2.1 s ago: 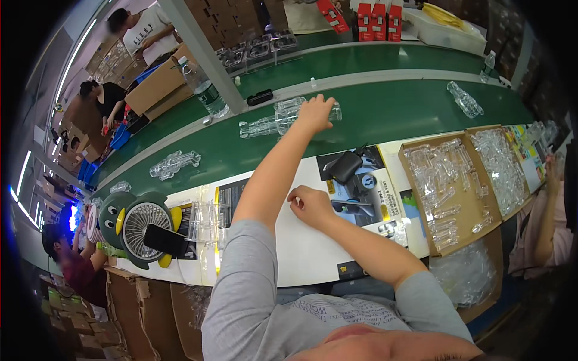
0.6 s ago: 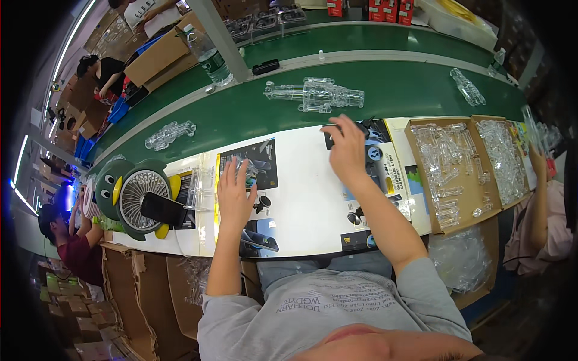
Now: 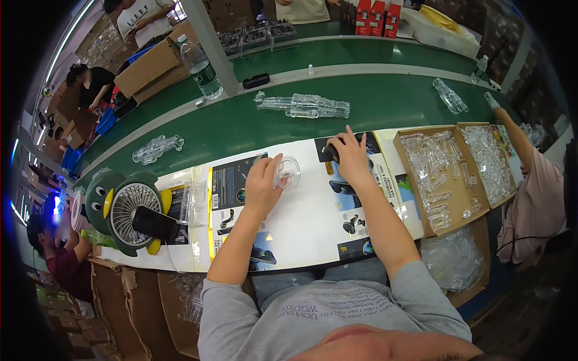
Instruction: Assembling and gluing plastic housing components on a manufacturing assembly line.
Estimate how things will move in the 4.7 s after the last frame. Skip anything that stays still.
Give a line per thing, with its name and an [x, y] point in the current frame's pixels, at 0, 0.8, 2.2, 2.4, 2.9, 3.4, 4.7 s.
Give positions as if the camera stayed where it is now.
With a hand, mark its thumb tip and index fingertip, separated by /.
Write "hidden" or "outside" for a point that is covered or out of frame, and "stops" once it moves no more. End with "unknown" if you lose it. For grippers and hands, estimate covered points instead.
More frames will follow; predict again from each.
clear plastic flanged cylinder: [285, 171] [266, 158] [270, 165] [269, 165] [270, 165] [270, 165] [273, 161]
left hand: [282, 176]/[278, 154] [276, 170]/[257, 146] [277, 169]/[266, 152] [276, 170]/[266, 152] unknown
right hand: [343, 155]/[331, 142] [343, 137]/[336, 126] [328, 147]/[323, 139] [328, 147]/[323, 139] [330, 144]/[325, 138] [333, 142]/[327, 135] [337, 138]/[334, 132]

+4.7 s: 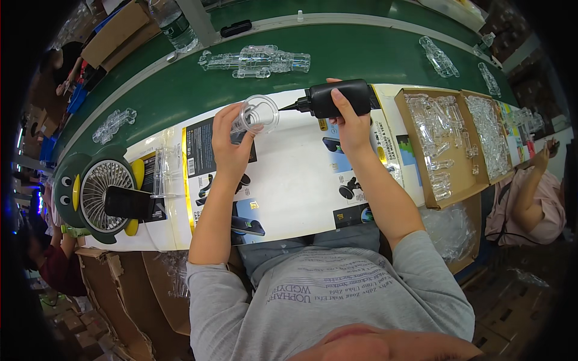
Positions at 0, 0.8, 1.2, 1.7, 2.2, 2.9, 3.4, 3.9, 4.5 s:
black glue bottle: [338, 98] [338, 98] [338, 98] [337, 98] [337, 100] [333, 104] [331, 107] [329, 110] [327, 112]
clear plastic flanged cylinder: [256, 117] [255, 116] [257, 119] [256, 127] [253, 140] [258, 156] [263, 165] [266, 170] [266, 170]
left hand: [257, 126]/[244, 106] [243, 126]/[241, 104] [243, 125]/[246, 104] [245, 126]/[246, 109] [247, 131]/[248, 119] [255, 145]/[254, 134] [261, 154]/[264, 142] stops
right hand: [337, 90]/[331, 83] [337, 90]/[330, 81] [338, 90]/[331, 81] [336, 91]/[328, 84] [335, 92]/[327, 84] [331, 98]/[321, 89] [328, 102]/[319, 92] [325, 108]/[317, 95] [324, 108]/[316, 95]

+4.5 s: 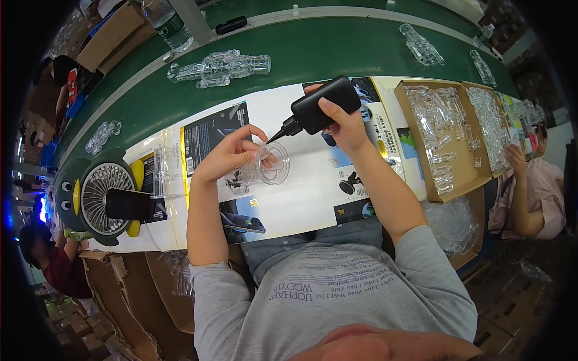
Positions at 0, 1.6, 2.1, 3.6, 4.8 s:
black glue bottle: [324, 106] [311, 93] [289, 98] stops
clear plastic flanged cylinder: [264, 167] [240, 123] [270, 120] [322, 82] [326, 81]
left hand: [261, 154]/[263, 140] [228, 116]/[225, 106] [255, 126]/[244, 114] [261, 128]/[261, 105] [232, 105]/[234, 101]
right hand: [321, 102]/[313, 89] [307, 105]/[309, 79] [276, 149]/[275, 120] [309, 95]/[310, 85] [314, 93]/[318, 81]

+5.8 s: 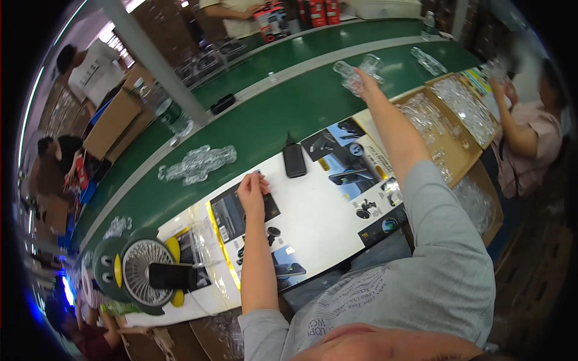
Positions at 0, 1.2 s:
clear plastic flanged cylinder: [349, 78] [299, 187]
clear plastic figure body: [369, 69] [229, 180]
left hand: [255, 172]/[263, 177] [212, 183]/[229, 169]
right hand: [352, 67]/[355, 69] [301, 194]/[293, 182]

